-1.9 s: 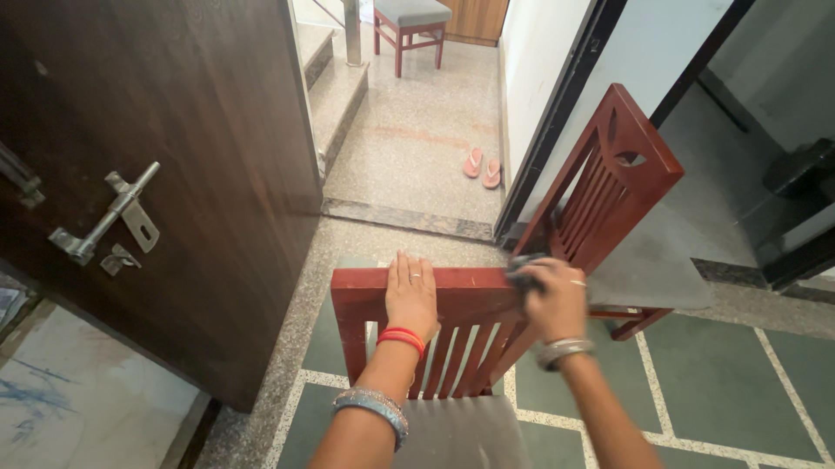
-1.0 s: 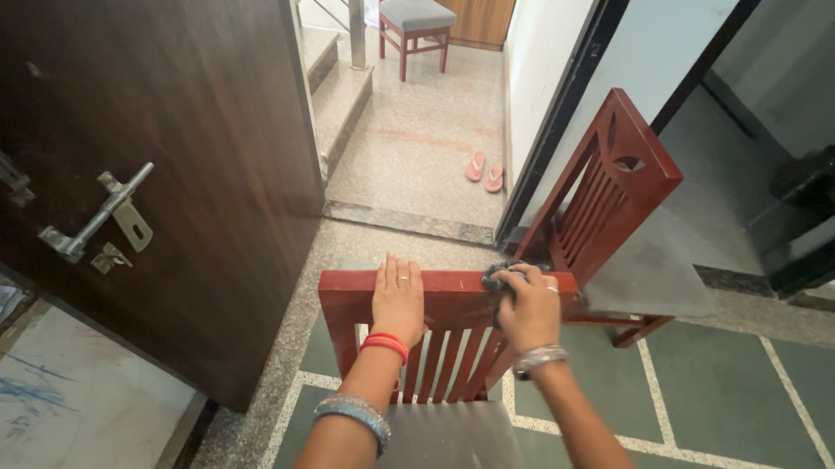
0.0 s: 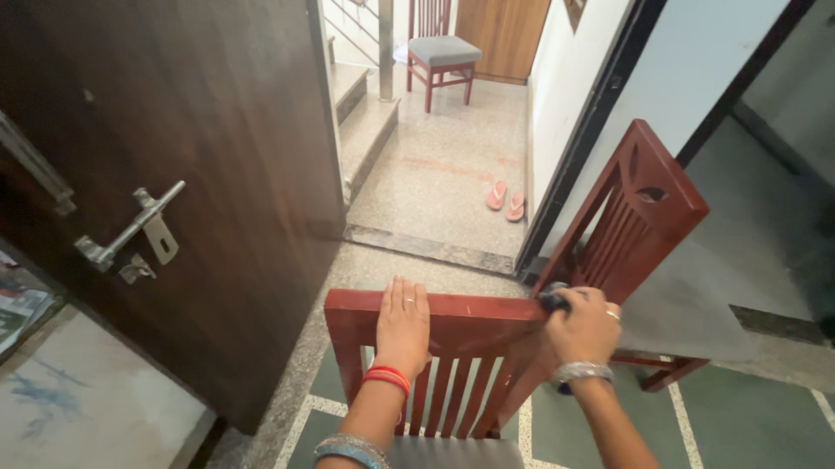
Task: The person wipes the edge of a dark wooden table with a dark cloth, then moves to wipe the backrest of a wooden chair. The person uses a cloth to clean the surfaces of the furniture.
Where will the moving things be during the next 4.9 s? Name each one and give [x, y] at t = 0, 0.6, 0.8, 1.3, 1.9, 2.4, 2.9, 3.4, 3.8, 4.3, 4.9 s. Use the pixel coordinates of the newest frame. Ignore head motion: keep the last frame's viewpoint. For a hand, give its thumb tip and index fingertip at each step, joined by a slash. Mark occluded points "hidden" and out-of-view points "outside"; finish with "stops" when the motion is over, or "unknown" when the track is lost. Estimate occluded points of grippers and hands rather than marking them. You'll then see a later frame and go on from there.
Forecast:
dark cleaning cloth: [552, 298] [510, 267] [534, 256] [546, 206] [481, 250] [480, 256] [445, 234] [416, 220] [402, 226] [395, 212] [399, 226]
left hand: [426, 350]/[417, 281] [452, 325]/[426, 245] [488, 299]/[440, 231] [471, 231]/[455, 216] [463, 208]/[468, 197] [457, 213]/[463, 202] [380, 192]/[384, 197] [371, 196]/[381, 188] [369, 204]/[383, 195] [360, 202]/[384, 201] [361, 200]/[389, 204]
right hand: [561, 310]/[555, 295] [519, 277]/[513, 261] [544, 267]/[536, 250] [549, 216]/[547, 198] [478, 274]/[469, 255] [473, 275]/[461, 264] [456, 256]/[445, 249] [432, 241]/[419, 223] [409, 244]/[394, 228] [395, 237]/[380, 222] [406, 248]/[394, 232]

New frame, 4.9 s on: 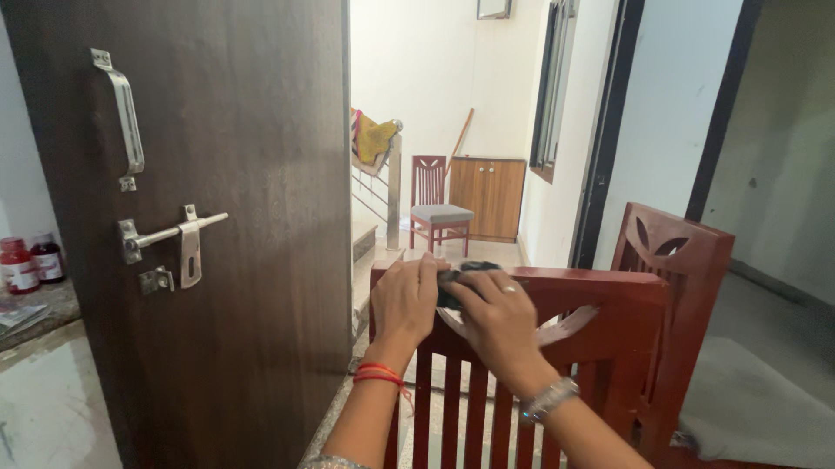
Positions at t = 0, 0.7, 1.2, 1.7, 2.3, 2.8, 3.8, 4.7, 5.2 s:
dark cleaning cloth: [459, 283] [514, 337] [505, 324] [493, 315] [510, 335] [549, 298] [565, 300] [611, 293] [636, 291]
right hand: [467, 305]/[456, 287] [517, 348]/[502, 328] [508, 337]/[496, 318] [502, 331]/[488, 313] [519, 340]/[503, 329] [563, 314]/[555, 293] [579, 313]/[575, 294] [619, 308]/[619, 283] [636, 304]/[636, 281]

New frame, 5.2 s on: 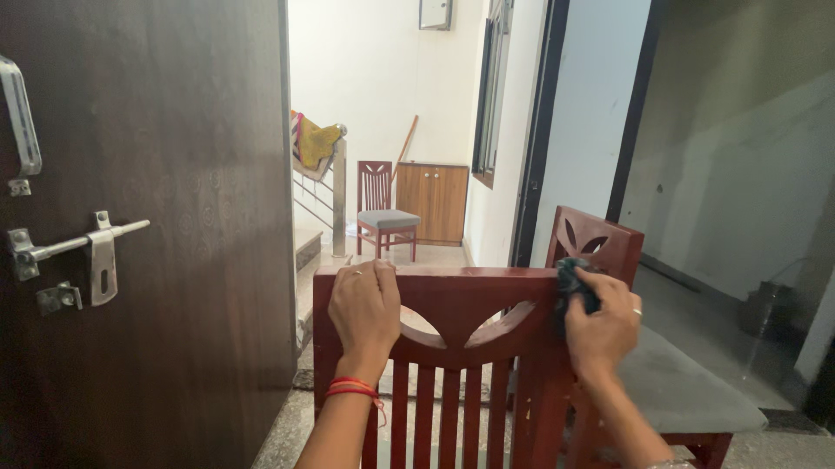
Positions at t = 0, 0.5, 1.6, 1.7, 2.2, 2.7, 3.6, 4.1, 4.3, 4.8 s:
dark cleaning cloth: [573, 283] [566, 275] [531, 329] [530, 345] [548, 330] [556, 324] [515, 358] [495, 357] [548, 326] [522, 314]
left hand: [379, 259]/[386, 276] [481, 268]/[479, 267] [474, 273]/[477, 263] [474, 274]/[477, 264] [473, 272]/[476, 262] [476, 273]/[480, 263] [477, 275]/[481, 265] [480, 275]/[484, 264] [481, 276]/[485, 267] [487, 276]/[491, 267]
right hand: [573, 295]/[572, 273] [572, 293]/[569, 275] [540, 343]/[536, 322] [539, 351]/[530, 333] [561, 335]/[553, 316] [568, 326]/[564, 306] [528, 368]/[518, 347] [509, 365]/[501, 343] [550, 336]/[553, 312] [531, 332]/[525, 308]

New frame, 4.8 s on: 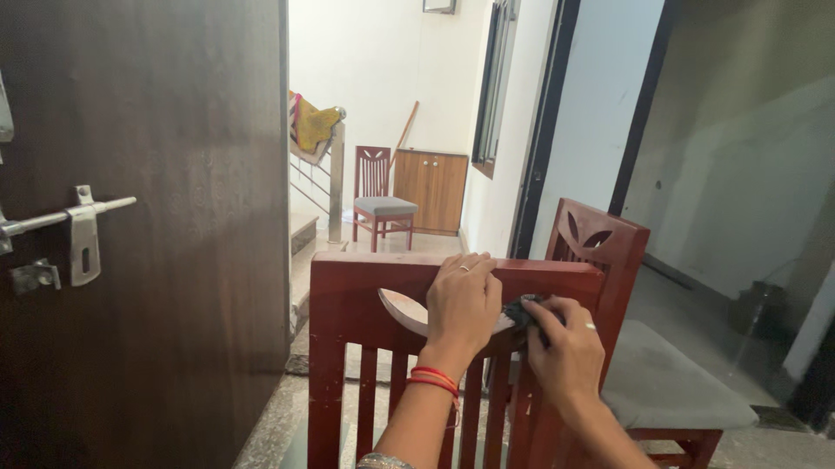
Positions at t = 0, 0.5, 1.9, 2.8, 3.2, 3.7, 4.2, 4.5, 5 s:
dark cleaning cloth: [524, 313] [505, 339] [506, 355] [523, 343] [504, 366] [385, 331] [385, 336] [406, 347] [404, 348]
left hand: [490, 273]/[493, 263] [481, 270]/[481, 270] [455, 261]/[451, 267] [456, 261]/[452, 272] [445, 256]/[444, 262] [348, 260]/[346, 264] [350, 261]/[350, 264] [352, 262]/[354, 262] [352, 257]/[354, 258]
right hand: [533, 332]/[528, 307] [532, 355]/[510, 316] [525, 337]/[510, 320] [531, 331]/[519, 318] [514, 359]/[504, 341] [411, 330]/[400, 317] [406, 329]/[404, 324] [423, 341]/[417, 333] [420, 335]/[413, 326]

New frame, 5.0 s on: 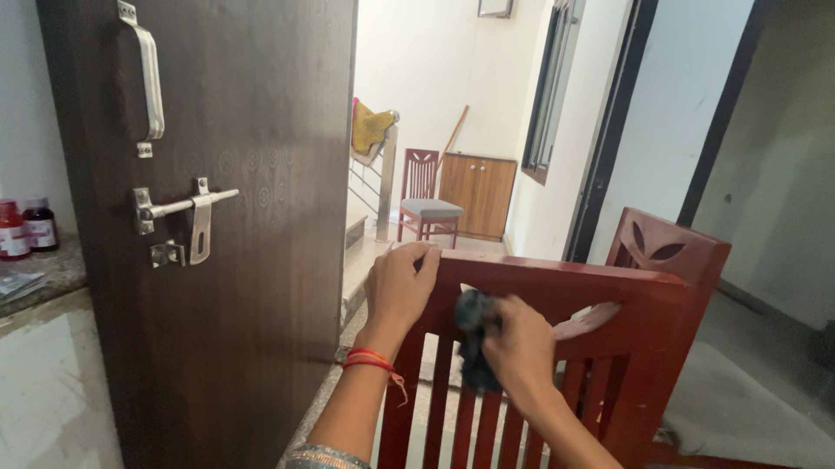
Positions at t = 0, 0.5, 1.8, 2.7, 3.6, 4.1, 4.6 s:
dark cleaning cloth: [476, 339] [442, 319] [410, 371] [407, 378] [408, 370] [402, 380] [392, 406]
left hand: [437, 248]/[435, 249] [410, 235]/[434, 260] [408, 235]/[433, 255] [406, 237]/[433, 257] stops
right hand: [492, 327]/[486, 318] [457, 317]/[451, 286] [418, 369]/[396, 350] [414, 374]/[396, 358] [421, 373]/[399, 351] [413, 378]/[389, 357] [402, 398]/[383, 379]

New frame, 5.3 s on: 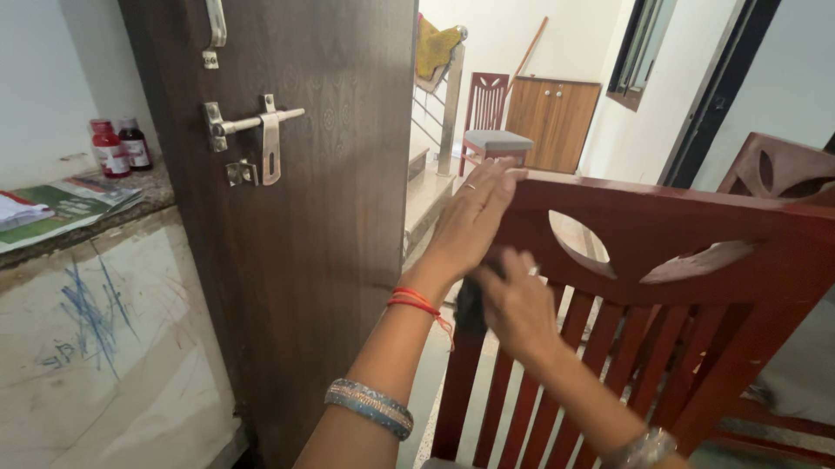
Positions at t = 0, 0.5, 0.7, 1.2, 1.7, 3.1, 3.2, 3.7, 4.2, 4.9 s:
dark cleaning cloth: [475, 297] [477, 280] [464, 311] [462, 322] [458, 321] [451, 315] [452, 313] [446, 287] [466, 280] [463, 270]
left hand: [505, 184]/[515, 167] [480, 228]/[474, 212] [480, 229]/[473, 213] [478, 232]/[472, 220] [477, 231]/[472, 219] [463, 227]/[456, 214] [462, 226]/[457, 213] [454, 215]/[451, 204] [465, 217]/[462, 204] [485, 148]/[484, 148]
right hand: [489, 292]/[470, 271] [491, 285]/[475, 265] [486, 313]/[466, 293] [480, 318]/[460, 302] [472, 321]/[455, 299] [465, 321]/[441, 298] [465, 315]/[443, 299] [463, 285]/[448, 266] [476, 282]/[463, 265] [473, 269]/[459, 252]

